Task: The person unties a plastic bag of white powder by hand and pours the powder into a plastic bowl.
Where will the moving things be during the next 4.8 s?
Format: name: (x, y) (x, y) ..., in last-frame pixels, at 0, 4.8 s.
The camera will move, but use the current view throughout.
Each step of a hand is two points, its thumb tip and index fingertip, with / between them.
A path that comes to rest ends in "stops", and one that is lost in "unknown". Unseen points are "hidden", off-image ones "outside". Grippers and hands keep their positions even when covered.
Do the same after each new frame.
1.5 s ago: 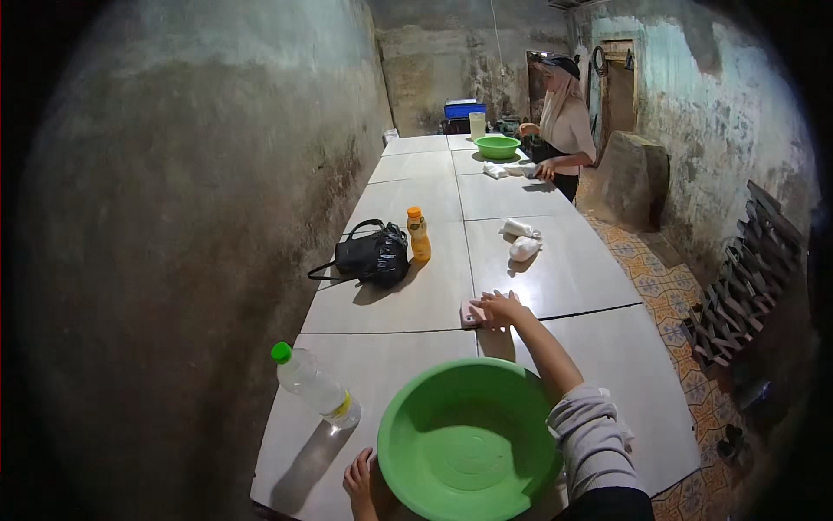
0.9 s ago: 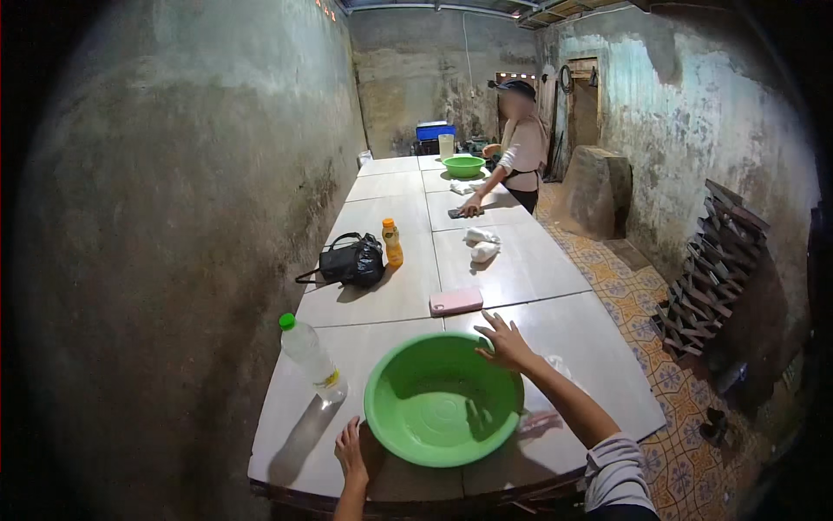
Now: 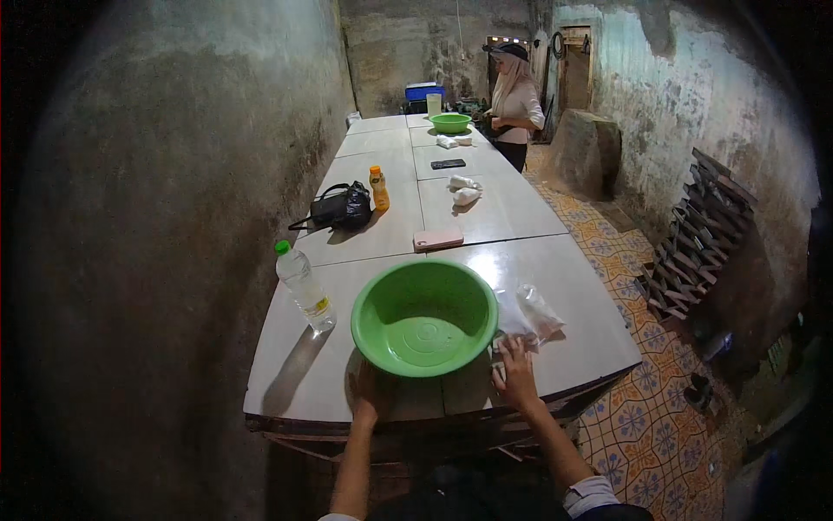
left hand: (391, 382)/(376, 359) (378, 500)/(388, 492)

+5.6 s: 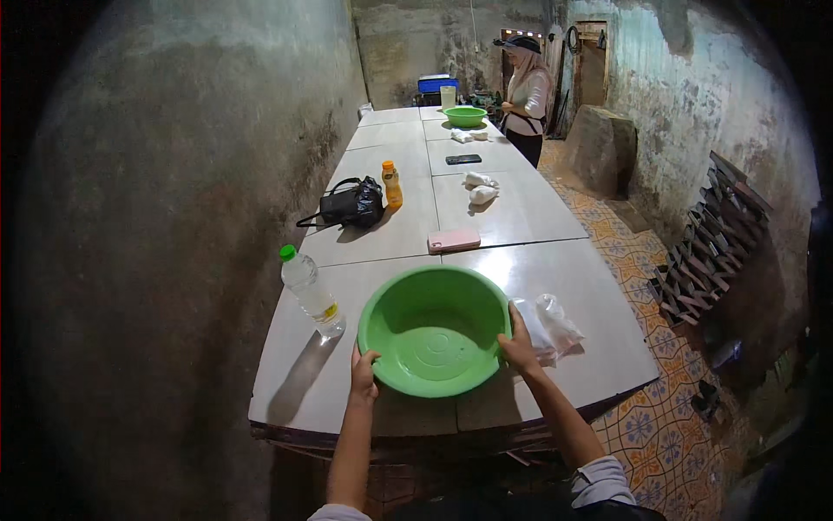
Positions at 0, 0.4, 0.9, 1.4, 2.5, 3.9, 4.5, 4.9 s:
green plastic bowl: (433, 331) (434, 330) (434, 327) (441, 325) (440, 320) (462, 303) stops
knotted plastic bag of white powder: (535, 328) (535, 328) (520, 322) (544, 316) (378, 389) (401, 384) (401, 376) (403, 384)
left hand: (378, 349)/(373, 325) (372, 346)/(362, 330) (478, 380)/(485, 343) (496, 366)/(492, 334) (369, 359)/(366, 354) (395, 378)/(395, 371) (402, 376)/(394, 366) (395, 381)/(392, 368)
right hand: (501, 332)/(513, 298) (500, 324)/(516, 298) (507, 339)/(533, 305) (543, 330)/(557, 304) (475, 371)/(473, 365) (404, 374)/(407, 368) (408, 369)/(409, 363) (398, 377)/(407, 368)

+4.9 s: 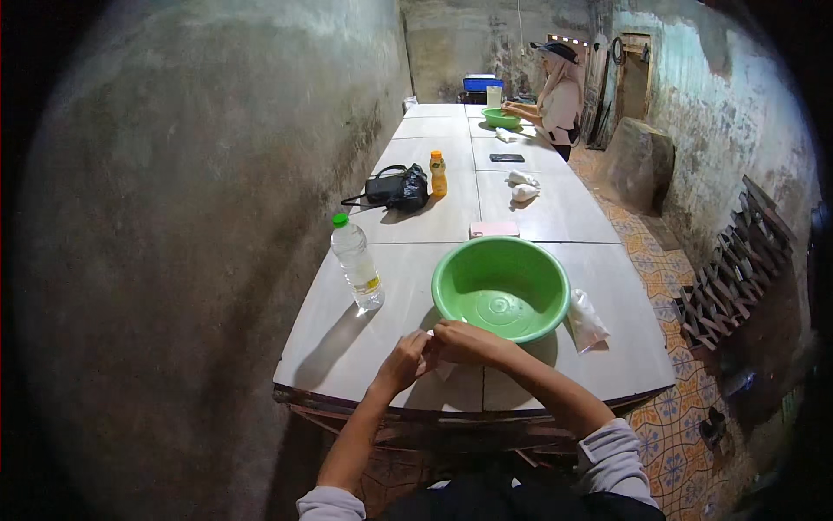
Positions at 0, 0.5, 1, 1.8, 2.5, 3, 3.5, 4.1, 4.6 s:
left hand: (429, 355)/(429, 340) (440, 354)/(440, 337) (441, 348)/(440, 337) (447, 350)/(442, 337) (437, 354)/(440, 338) (437, 351)/(441, 336) (440, 351)/(438, 335) (431, 342)/(430, 333) (435, 341)/(431, 338)
right hand: (435, 349)/(444, 342) (443, 348)/(449, 341) (453, 340)/(453, 331) (452, 345)/(453, 340) (452, 344)/(450, 341) (448, 342)/(446, 338) (438, 346)/(443, 335) (447, 337)/(445, 335) (443, 345)/(446, 336)

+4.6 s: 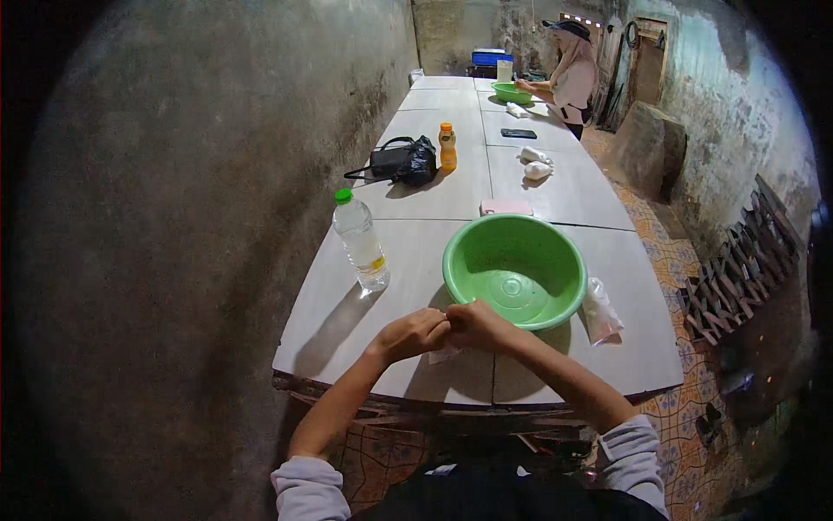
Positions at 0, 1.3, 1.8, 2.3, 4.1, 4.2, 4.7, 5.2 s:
knotted plastic bag of white powder: (445, 349) (440, 322) (418, 329) (416, 331) (445, 343) (445, 343) (445, 357) (446, 345)
left hand: (442, 330)/(438, 327) (441, 331)/(434, 328) (459, 324)/(450, 325) (410, 346)/(401, 318) (435, 339)/(435, 326) (436, 340)/(435, 326) (434, 348)/(437, 336) (439, 340)/(443, 328)
right hand: (450, 334)/(454, 324) (445, 333)/(449, 327) (438, 340)/(439, 328) (429, 341)/(418, 311) (445, 330)/(445, 327) (445, 330)/(445, 326) (440, 345)/(441, 333) (444, 332)/(439, 329)

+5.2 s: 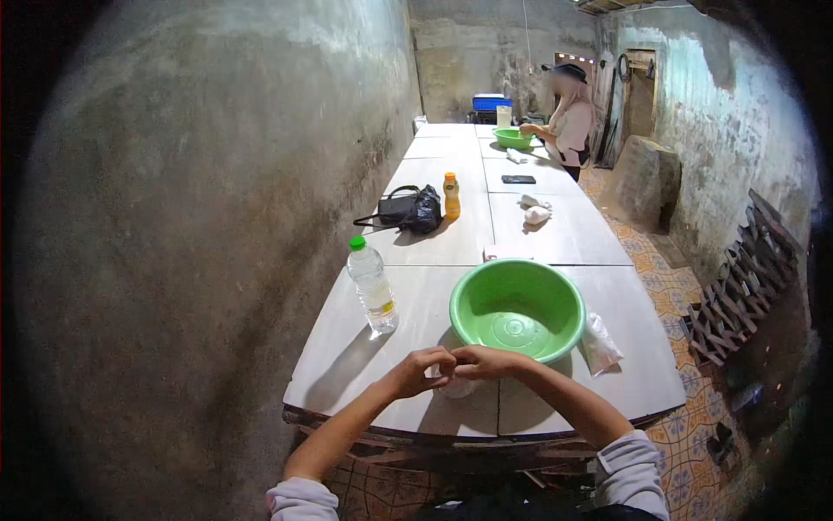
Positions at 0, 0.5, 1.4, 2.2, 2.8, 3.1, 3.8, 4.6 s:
left hand: (447, 376)/(451, 365) (456, 367)/(458, 360) (458, 371)/(458, 365) (462, 367)/(466, 358) (461, 360)/(463, 353) (460, 356)/(464, 351) (459, 365)/(463, 356) (458, 358)/(463, 353)
right hand: (452, 369)/(447, 366) (458, 363)/(458, 364) (466, 375)/(464, 367) (467, 362)/(460, 361) (474, 351)/(473, 351) (470, 355)/(472, 355) (465, 357)/(463, 360) (469, 356)/(471, 359)

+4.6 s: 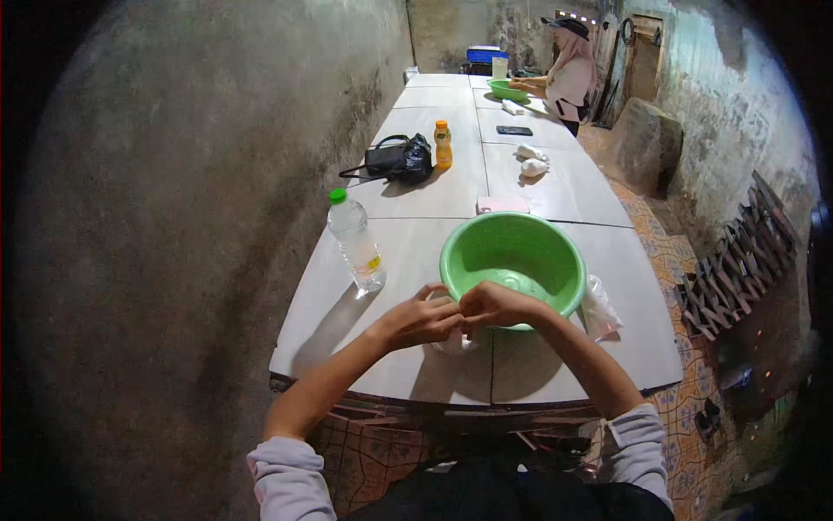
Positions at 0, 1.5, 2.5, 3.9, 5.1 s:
knotted plastic bag of white powder: (454, 337) (447, 331) (444, 321) stops
left hand: (449, 321)/(455, 316) (442, 316)/(446, 311) (442, 320)/(436, 317) (440, 319)/(436, 313) (448, 320)/(443, 318)
right hand: (460, 320)/(463, 322) (458, 320)/(459, 314) (448, 324)/(457, 313) (441, 325)/(447, 318) (452, 324)/(459, 319)

